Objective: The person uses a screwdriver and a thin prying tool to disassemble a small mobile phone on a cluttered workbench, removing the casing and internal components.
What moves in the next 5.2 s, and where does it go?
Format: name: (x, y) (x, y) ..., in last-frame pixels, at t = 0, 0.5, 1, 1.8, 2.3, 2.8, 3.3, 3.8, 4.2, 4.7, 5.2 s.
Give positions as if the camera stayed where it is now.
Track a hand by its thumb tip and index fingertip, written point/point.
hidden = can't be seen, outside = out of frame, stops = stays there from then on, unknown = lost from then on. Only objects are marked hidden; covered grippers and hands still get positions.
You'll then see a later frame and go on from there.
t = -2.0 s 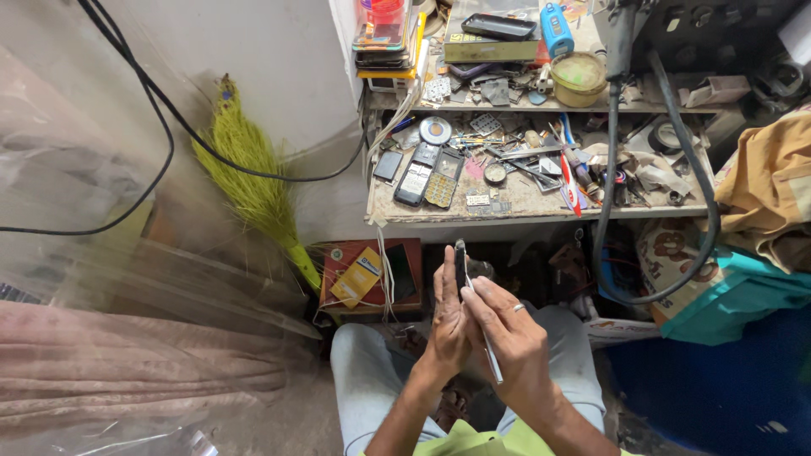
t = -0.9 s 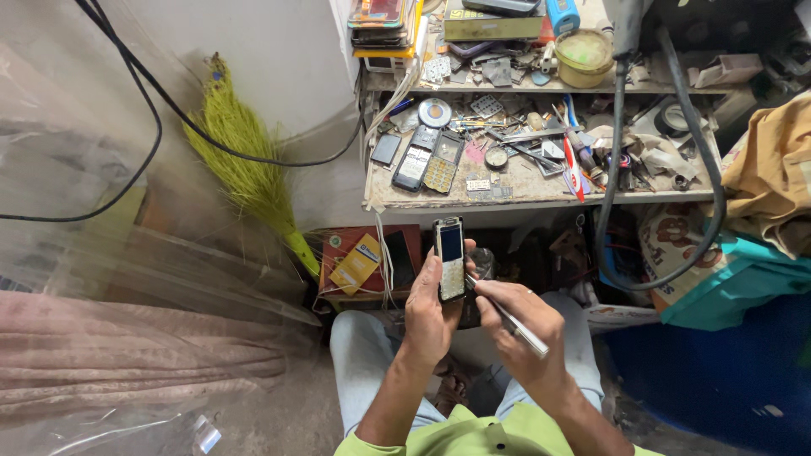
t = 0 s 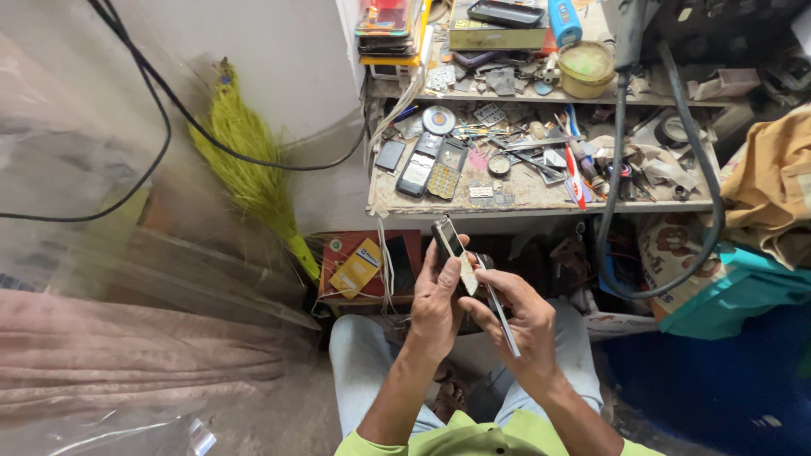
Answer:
green phone circuit board with screen and white keypad: (457, 256) (479, 248) (482, 251) (493, 245) (501, 245) (482, 257) (483, 256) (496, 252) (499, 252) (547, 242) (553, 237)
black plastic phone housing: (446, 258) (455, 254) (460, 255) (467, 259) (469, 260) (450, 262) (454, 264) (451, 270) (451, 274) (444, 220) (433, 183)
thin metal prying tool: (499, 312) (524, 308) (527, 285) (545, 279) (557, 283) (541, 298) (533, 293) (561, 300) (566, 301) (609, 293) (613, 287)
left hand: (452, 261)/(460, 236) (472, 258)/(463, 223) (478, 268)/(455, 217) (461, 263)/(467, 233) (464, 264)/(467, 228) (455, 243)/(442, 220) (455, 245)/(452, 235) (433, 239)/(434, 236) (432, 241)/(415, 215) (424, 181)/(421, 161) (432, 136)/(414, 109)
right hand: (467, 305)/(481, 275) (505, 282)/(509, 268) (496, 286)/(503, 255) (524, 272)/(519, 252) (533, 263)/(513, 248) (511, 277)/(497, 263) (513, 281)/(503, 261) (533, 270)/(509, 259) (535, 268)/(511, 257) (581, 261)/(558, 249) (587, 258)/(564, 247)

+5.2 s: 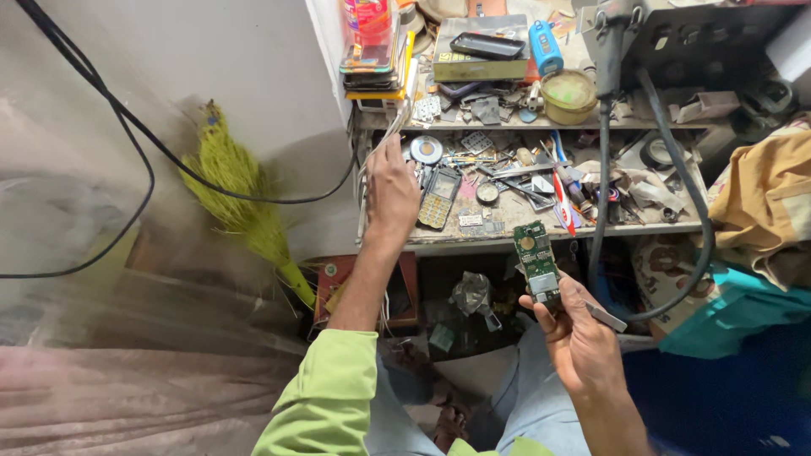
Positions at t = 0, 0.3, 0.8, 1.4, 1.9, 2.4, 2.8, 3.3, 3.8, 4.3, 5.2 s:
green phone circuit board with screen and white keypad: (537, 263) (518, 270) (492, 292) (493, 318) (490, 316) (489, 315) (488, 316) (481, 310) (464, 312) (461, 312) (458, 318)
black plastic phone housing: (413, 214) (405, 191) stops
thin metal prying tool: (599, 314) (584, 316) (577, 333) (543, 337) (539, 338) (541, 337) (538, 337) (533, 327) (506, 340) (513, 341) (522, 328)
left hand: (411, 162)/(392, 137) (470, 243)/(466, 230) (473, 276)/(478, 278) (477, 301)/(482, 300) (472, 300)/(476, 300) (470, 298)/(478, 300) (468, 299)/(476, 301) (466, 302)/(472, 292) (442, 310)/(466, 282) (433, 312)/(460, 281) (444, 306)/(467, 292)
right hand: (572, 285)/(549, 273) (552, 288)/(529, 276) (547, 300)/(525, 295) (520, 316)/(508, 321) (519, 315)/(501, 319) (515, 316)/(503, 318) (516, 315)/(502, 319) (496, 322)/(493, 315) (465, 344)/(485, 313) (468, 347)/(481, 320) (488, 327)/(480, 322)

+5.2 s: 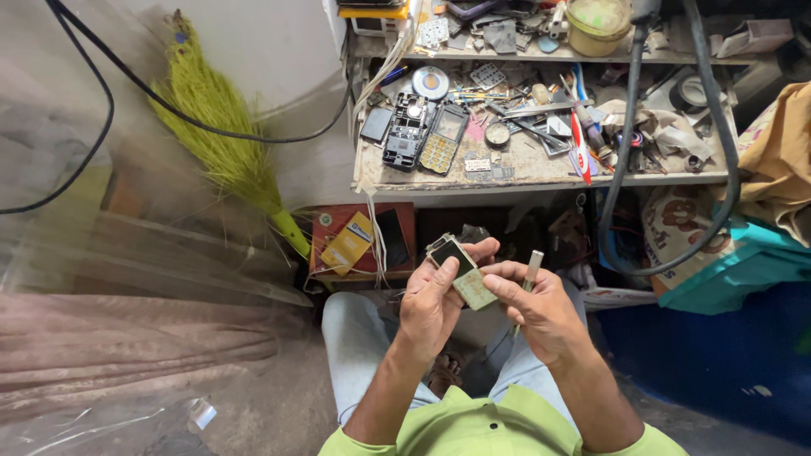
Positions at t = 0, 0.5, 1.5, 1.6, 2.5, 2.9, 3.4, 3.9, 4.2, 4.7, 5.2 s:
green phone circuit board with screen and white keypad: (463, 272) (463, 271) (451, 259) (450, 259) (454, 258) (456, 258) (457, 260) (460, 270) stops
thin metal prying tool: (528, 284) (528, 290) (532, 294) (534, 298) (501, 314) (509, 313) (522, 294) (530, 262) (522, 273) (525, 265) (521, 278)
left hand: (449, 259)/(474, 245) (451, 259)/(474, 249) (436, 246)/(457, 236) (436, 244)/(455, 236) (442, 249)/(452, 230) (441, 247)/(452, 230) (456, 262)/(452, 232) (472, 277)/(452, 240) (482, 284)/(462, 257) (479, 284)/(454, 236) (470, 279)/(462, 231)
right hand: (493, 281)/(484, 276) (493, 285)/(486, 279) (488, 293)/(485, 276) (483, 298)/(485, 276) (470, 298)/(494, 269) (475, 298)/(495, 272) (486, 298)/(477, 287) (484, 256)/(478, 252) (489, 260)/(480, 262) (488, 259)/(481, 261) (485, 265)/(479, 267)

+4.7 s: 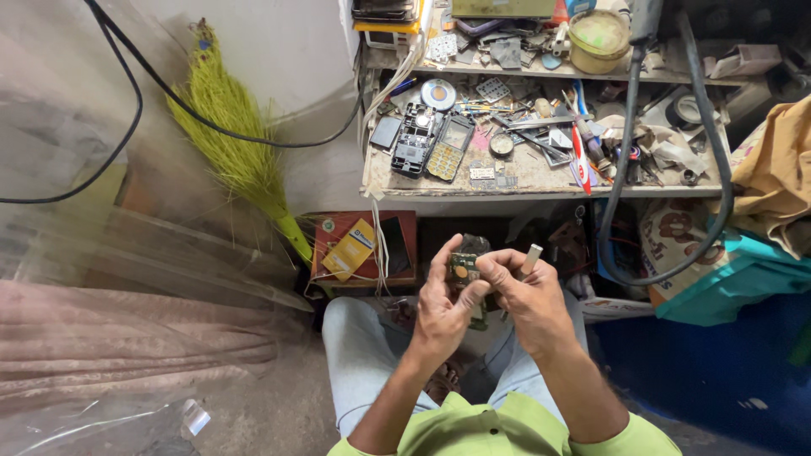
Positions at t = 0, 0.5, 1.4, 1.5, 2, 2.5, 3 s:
green phone circuit board with screen and white keypad: (464, 274) (463, 277) (461, 314) (464, 314) (458, 290) (443, 279) (429, 275)
thin metal prying tool: (526, 270) (522, 283) (491, 289) (483, 293) (495, 280) (532, 284) (573, 151)
thin silver phone frame: hidden hidden (463, 312) (465, 312) (466, 290) (468, 282) (532, 138)
left hand: (481, 287)/(458, 241) (473, 282)/(465, 237) (456, 281)/(488, 293) (456, 278)/(489, 281) (436, 264)/(463, 243) (416, 254)/(440, 227) (398, 248)/(427, 223)
right hand: (490, 264)/(483, 266) (487, 269)/(482, 272) (476, 284)/(475, 268) (483, 285)/(474, 266) (474, 265)/(478, 244) (483, 295)/(478, 279) (528, 151)/(524, 142)

